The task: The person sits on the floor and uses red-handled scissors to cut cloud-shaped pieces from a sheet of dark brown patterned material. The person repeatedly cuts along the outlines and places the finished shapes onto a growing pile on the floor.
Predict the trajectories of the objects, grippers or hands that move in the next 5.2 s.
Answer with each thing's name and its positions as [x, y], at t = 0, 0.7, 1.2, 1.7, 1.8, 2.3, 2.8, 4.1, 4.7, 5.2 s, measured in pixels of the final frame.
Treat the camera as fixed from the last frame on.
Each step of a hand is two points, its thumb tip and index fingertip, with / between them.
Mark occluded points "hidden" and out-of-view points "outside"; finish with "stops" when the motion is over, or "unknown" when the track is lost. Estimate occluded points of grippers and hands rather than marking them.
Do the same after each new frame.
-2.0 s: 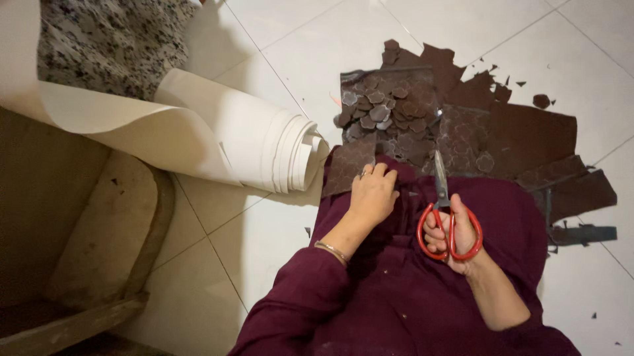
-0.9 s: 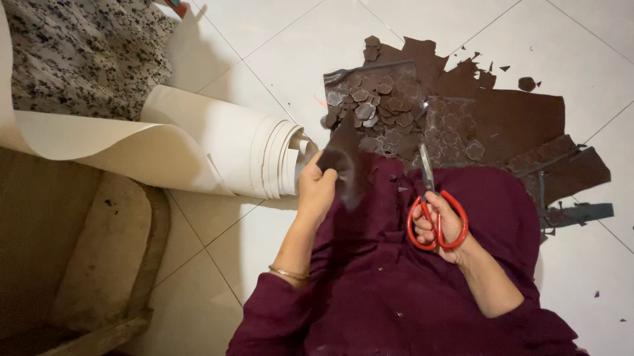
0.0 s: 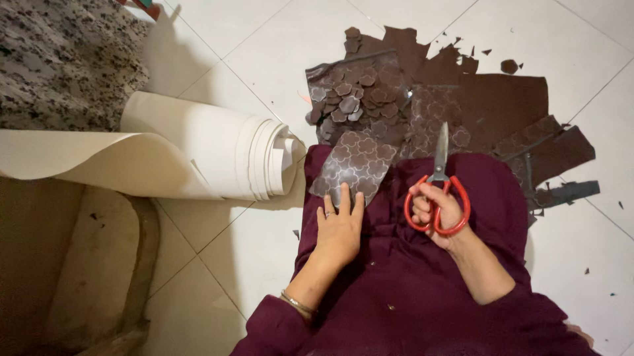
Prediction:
red-handled scissors: [438, 184] [407, 193] [440, 184] [445, 189] [468, 182] [581, 181] [520, 182] [492, 154] [477, 233] [456, 267]
brown flower-patterned sheet: [355, 168] [354, 171] [381, 199] [385, 198] [401, 177] [444, 199] [444, 139] [441, 220] [385, 129] [391, 127]
left hand: [351, 226]/[359, 191] [355, 186]/[350, 176] [423, 301]/[437, 281] outside [415, 310]/[394, 210] [368, 221]/[384, 196] [406, 209]/[403, 172] [395, 229]/[401, 223] [373, 192]/[375, 170] [390, 198]/[393, 184]
right hand: [421, 180]/[410, 188] [400, 195]/[383, 209] [403, 196]/[398, 188] [412, 198]/[416, 193] [423, 182]/[444, 200] [498, 200]/[495, 193] [452, 208]/[447, 203] [477, 180]/[481, 154] [473, 262]/[450, 230] [459, 294]/[423, 252]

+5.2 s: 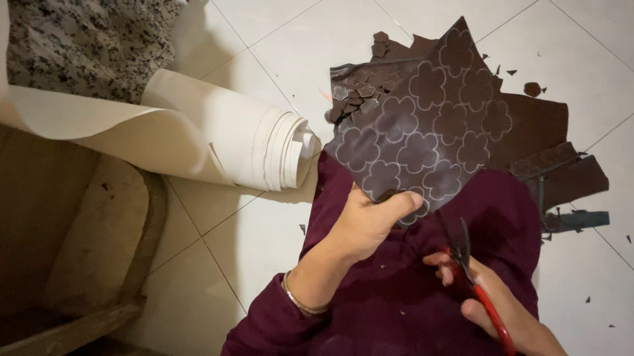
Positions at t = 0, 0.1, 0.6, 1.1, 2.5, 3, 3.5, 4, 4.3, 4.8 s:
red-handled scissors: [468, 277] [465, 273] [466, 267] [470, 264] [480, 270] [480, 270] [476, 268] [475, 269] stops
brown flower-patterned sheet: [424, 129] [433, 128] [447, 135] [455, 138] [465, 161] [469, 159] [480, 167] [484, 172] [486, 172] [485, 183]
left hand: [414, 199]/[419, 185] [420, 201]/[424, 187] [434, 211]/[438, 196] [439, 215]/[441, 203] [448, 233]/[459, 172] [449, 237]/[452, 210] [449, 247]/[461, 193] [451, 252]/[460, 230] [447, 253]/[457, 237] [447, 257]/[462, 216]
right hand: [470, 303]/[434, 259] [467, 301]/[428, 258] [481, 295]/[440, 272] [494, 297]/[458, 283] [510, 301]/[468, 292] [512, 300]/[476, 293] [506, 301]/[467, 289] [502, 297]/[459, 276] [496, 297]/[441, 270] [494, 302]/[449, 289]

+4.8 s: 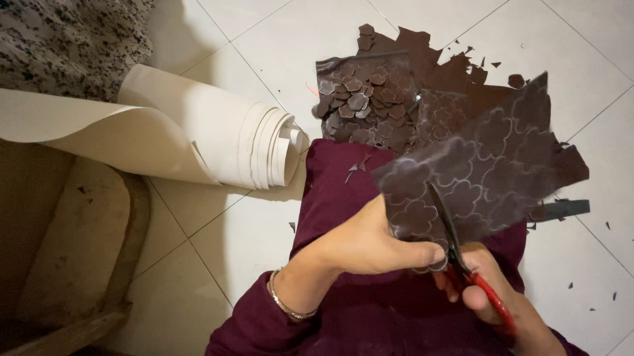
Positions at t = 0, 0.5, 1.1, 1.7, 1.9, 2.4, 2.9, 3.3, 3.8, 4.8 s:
red-handled scissors: [460, 264] [469, 270] [472, 271] [471, 269] [468, 268] [461, 261] [459, 257] [456, 255] [462, 236] [512, 186]
brown flower-patterned sheet: [474, 178] [473, 178] [486, 187] [487, 189] [489, 186] [484, 181] [484, 180] [479, 176] [444, 148] [479, 32]
brown flower-patterned strip: hidden hidden hidden hidden hidden hidden hidden hidden [411, 207] [432, 200]
left hand: [438, 254]/[452, 212] [432, 232]/[450, 144] [439, 245]/[457, 145] [443, 247]/[456, 150] [439, 249]/[456, 154] [427, 248]/[457, 155] [429, 241]/[458, 155] [422, 239]/[452, 159] [422, 209]/[432, 157] [425, 218]/[429, 214]
right hand: [484, 296]/[440, 283] [495, 298]/[444, 291] [500, 289]/[438, 265] [487, 286]/[431, 232] [491, 296]/[423, 249] [490, 289]/[427, 264] [489, 283]/[429, 266] [486, 280]/[444, 275] [472, 267]/[426, 256] [471, 204]/[464, 201]

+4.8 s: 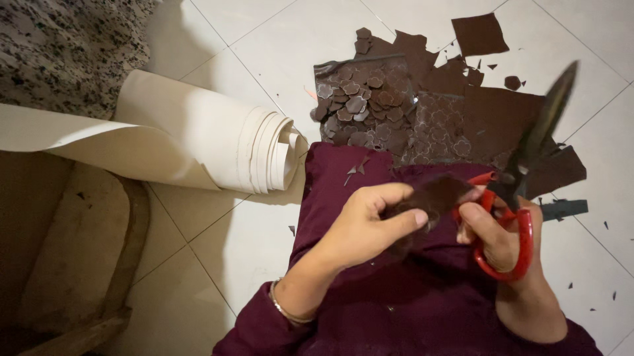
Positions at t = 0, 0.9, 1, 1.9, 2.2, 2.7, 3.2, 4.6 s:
red-handled scissors: [510, 188] [516, 185] [492, 202] [448, 247] [453, 252] [456, 255] [458, 255] [450, 249]
brown flower-patterned strip: [431, 203] [409, 167] [411, 162] [450, 178] [454, 181] [458, 187] [472, 179] hidden
left hand: [425, 221]/[428, 217] [382, 181]/[383, 174] [381, 181]/[384, 171] [428, 208]/[413, 177] [432, 212]/[415, 181] [430, 213]/[415, 183] [426, 214]/[412, 180] [426, 218]/[420, 196]
right hand: [470, 206]/[463, 203] [496, 209]/[471, 196] [480, 220]/[451, 210] [464, 283]/[421, 254] [477, 291]/[429, 262] [483, 290]/[440, 269] [484, 292]/[449, 274] [511, 281]/[422, 272]

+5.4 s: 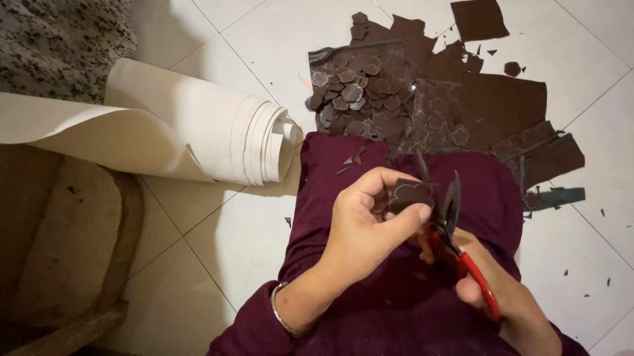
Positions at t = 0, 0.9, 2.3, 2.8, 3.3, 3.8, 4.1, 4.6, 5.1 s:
red-handled scissors: [450, 243] [453, 242] [450, 241] [447, 241] [448, 242] [454, 245] [456, 245] [472, 230] [459, 188]
small brown flower-shaped piece: [410, 196] [414, 199] [407, 197] [405, 199] [405, 201] [402, 203] [400, 203] [386, 192] [398, 176]
left hand: [424, 210]/[419, 192] [428, 211]/[418, 189] [415, 207]/[403, 215] [414, 207]/[393, 221] [415, 210]/[402, 218] [412, 213]/[405, 216] [411, 213]/[398, 215] [398, 203]/[388, 202] [408, 186]/[408, 178]
right hand: [473, 280]/[415, 244] [496, 282]/[424, 257] [473, 279]/[407, 230] [486, 278]/[420, 251] [477, 276]/[429, 260] [495, 281]/[438, 266] [492, 279]/[447, 261] [506, 266]/[453, 250] [422, 217]/[426, 196]

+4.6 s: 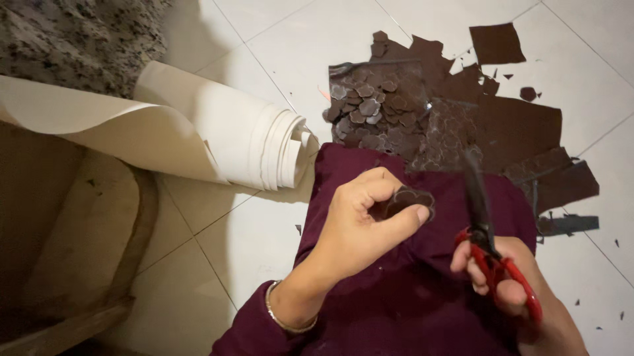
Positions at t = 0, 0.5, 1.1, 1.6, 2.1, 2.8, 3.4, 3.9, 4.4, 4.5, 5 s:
red-handled scissors: [487, 249] [476, 206] [488, 176] [475, 201] [461, 225] [465, 238] [463, 245] [464, 247] [468, 244] stops
small brown flower-shaped piece: [409, 204] [420, 189] [424, 195] [415, 178] [428, 182] [435, 193] [432, 199] [430, 200] [433, 203] stops
left hand: [421, 215]/[411, 214] [430, 200]/[430, 192] [423, 194]/[420, 195] [414, 188]/[406, 178] [435, 198]/[424, 180] [444, 208]/[436, 189] [444, 203]/[437, 195] [443, 207]/[436, 198] [445, 209]/[438, 200] [445, 211]/[440, 204] [446, 211]/[438, 206]
right hand: [524, 287]/[467, 268] [438, 232]/[443, 212] [445, 194]/[449, 186] [461, 230]/[443, 194] [471, 267]/[431, 239] [490, 278]/[430, 250] [493, 280]/[437, 231] [493, 277]/[435, 236] [494, 283]/[444, 240] [496, 277]/[444, 233] [497, 286]/[435, 234]

